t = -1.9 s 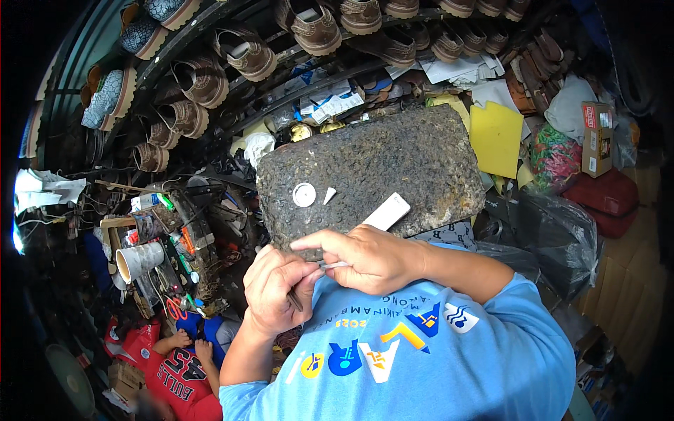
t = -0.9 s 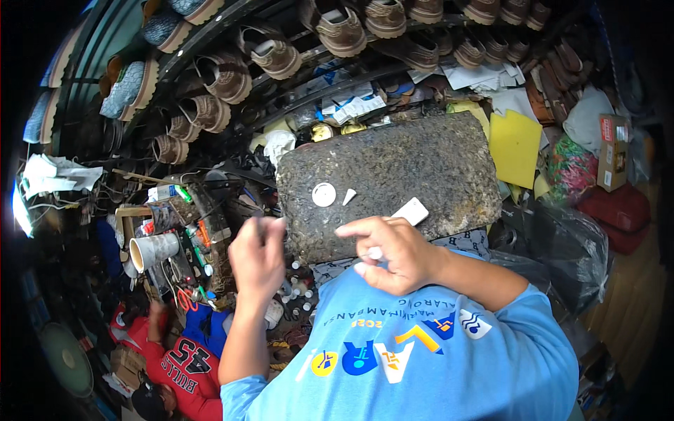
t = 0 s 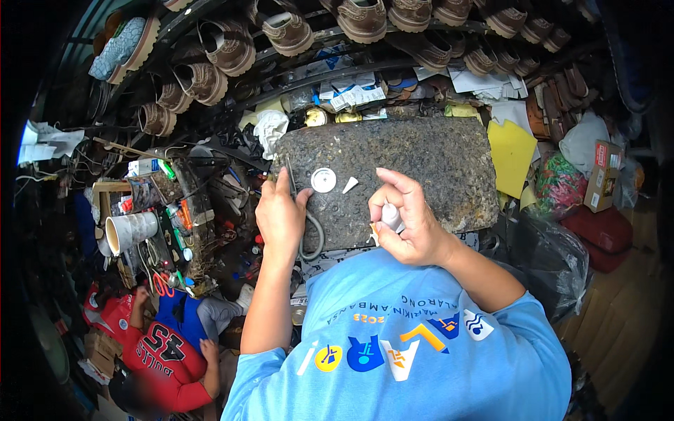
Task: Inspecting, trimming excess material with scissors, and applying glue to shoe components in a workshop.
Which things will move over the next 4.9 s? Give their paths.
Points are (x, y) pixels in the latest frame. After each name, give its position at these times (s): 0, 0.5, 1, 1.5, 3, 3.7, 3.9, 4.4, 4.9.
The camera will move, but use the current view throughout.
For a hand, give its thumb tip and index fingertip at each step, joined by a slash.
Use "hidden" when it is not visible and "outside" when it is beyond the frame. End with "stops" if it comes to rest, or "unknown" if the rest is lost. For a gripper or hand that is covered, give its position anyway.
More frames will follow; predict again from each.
metal scissors with grey handles: (299, 210) (299, 201) (313, 209) stops
small white glue bottle: (391, 216) (367, 211) (343, 213) (303, 187) stops
left hand: (306, 194)/(281, 173) (312, 209)/(299, 189) (347, 222)/(338, 194) (295, 198)/(299, 177) (285, 202)/(298, 176) stops
right hand: (379, 227)/(379, 170) (354, 222)/(383, 151) (339, 233)/(365, 158) (391, 221)/(404, 163) (397, 220)/(413, 164) (395, 220)/(410, 164) stops

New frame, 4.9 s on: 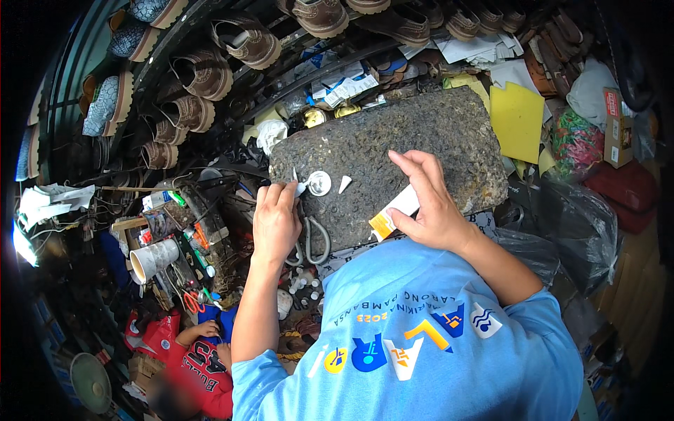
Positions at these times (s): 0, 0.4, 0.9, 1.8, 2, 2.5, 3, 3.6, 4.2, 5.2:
small white glue bottle: (300, 188) (301, 190) (301, 190) (351, 221) (366, 217) (380, 198) (386, 188) (394, 186) (380, 195) (379, 196)
left hand: (289, 205)/(294, 184) (293, 204)/(295, 186) (292, 204)/(296, 185) (352, 239)/(337, 218) (322, 230)/(318, 221) (318, 206)/(311, 202) (322, 213)/(318, 207) (323, 211)/(321, 206) (348, 200)/(330, 184) (339, 201)/(315, 177)
right hand: (394, 211)/(393, 154) (392, 212)/(389, 155) (393, 211)/(391, 155) (361, 235)/(345, 208) (374, 229)/(360, 205) (385, 209)/(376, 187) (387, 201)/(371, 174) (381, 201)/(372, 171) (369, 211)/(359, 181) (370, 213)/(358, 183)

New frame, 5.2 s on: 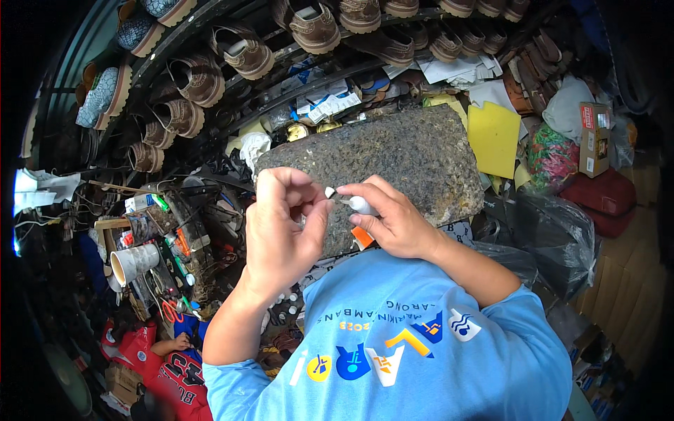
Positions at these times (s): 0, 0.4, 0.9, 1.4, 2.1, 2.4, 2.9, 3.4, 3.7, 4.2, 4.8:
small white glue bottle: (361, 205) (362, 214) (358, 216) (371, 208) (380, 179) (370, 176) (351, 178) (346, 179) stops
small white cone cap: (330, 193) (330, 193) (330, 193) (330, 193) (339, 188) (351, 164) (360, 173) hidden hidden hidden (344, 166)
thin metal pin: (339, 201) (339, 210) (333, 216) hidden hidden hidden hidden hidden hidden hidden hidden
left hand: (325, 207)/(303, 182) (316, 217)/(315, 212) (314, 217)/(302, 207) (302, 184)/(299, 173) (336, 197)/(334, 182) (341, 170)/(344, 159) (353, 176)/(358, 168) (349, 177)/(359, 170) (350, 173)/(356, 168) (346, 176)/(345, 171) (334, 168)/(331, 163)
right hand: (353, 221)/(341, 192) (354, 228)/(339, 199) (355, 227)/(341, 197) (356, 222)/(351, 207) (363, 188)/(370, 174) (354, 190)/(360, 175) (342, 192)/(350, 172) stops

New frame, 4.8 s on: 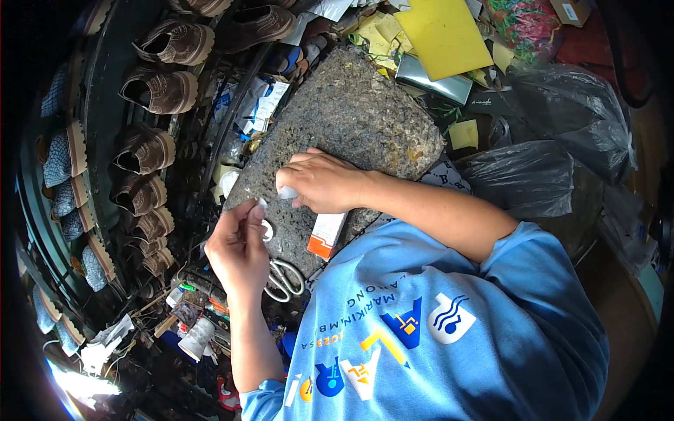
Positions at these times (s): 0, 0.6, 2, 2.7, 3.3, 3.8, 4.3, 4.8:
small white glue bottle: (288, 193) hidden (293, 193) (292, 188) (247, 293) (177, 331) (206, 308) (262, 250)
white and orange glue box: (327, 230) (327, 230) (327, 230) (327, 230) (327, 230) (327, 230) (306, 227) (302, 217)
left hand: (257, 209)/(254, 204) (253, 213)/(250, 202) (279, 196)/(277, 188) (289, 210)/(282, 187) (245, 310)/(235, 299) (177, 338)/(171, 336) (211, 322)/(196, 317) (270, 279)/(260, 268)

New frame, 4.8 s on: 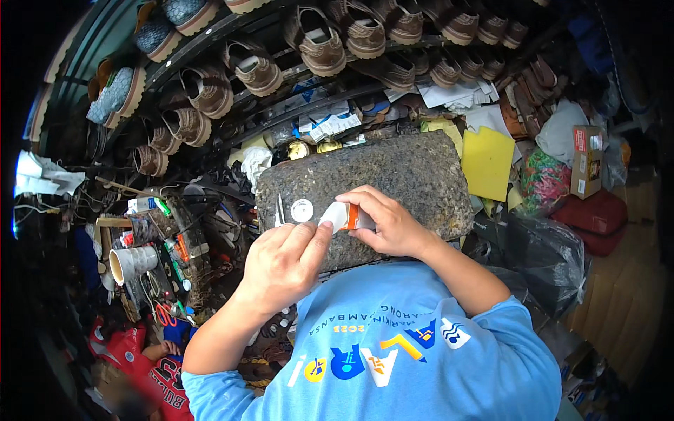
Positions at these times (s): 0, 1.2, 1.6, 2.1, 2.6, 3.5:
white and orange glue box: (358, 218) (249, 209) (183, 202) (144, 198) (143, 204) (143, 204)
left hand: (311, 247)/(325, 229) (229, 230)/(219, 210) (130, 200)/(131, 189) (126, 214)/(127, 207) (133, 239)/(131, 234) (369, 261)/(370, 232)
right hand: (359, 231)/(341, 198) (294, 249)/(268, 198) outside (339, 345)/(353, 293) (439, 213)/(450, 207) (407, 202)/(392, 215)

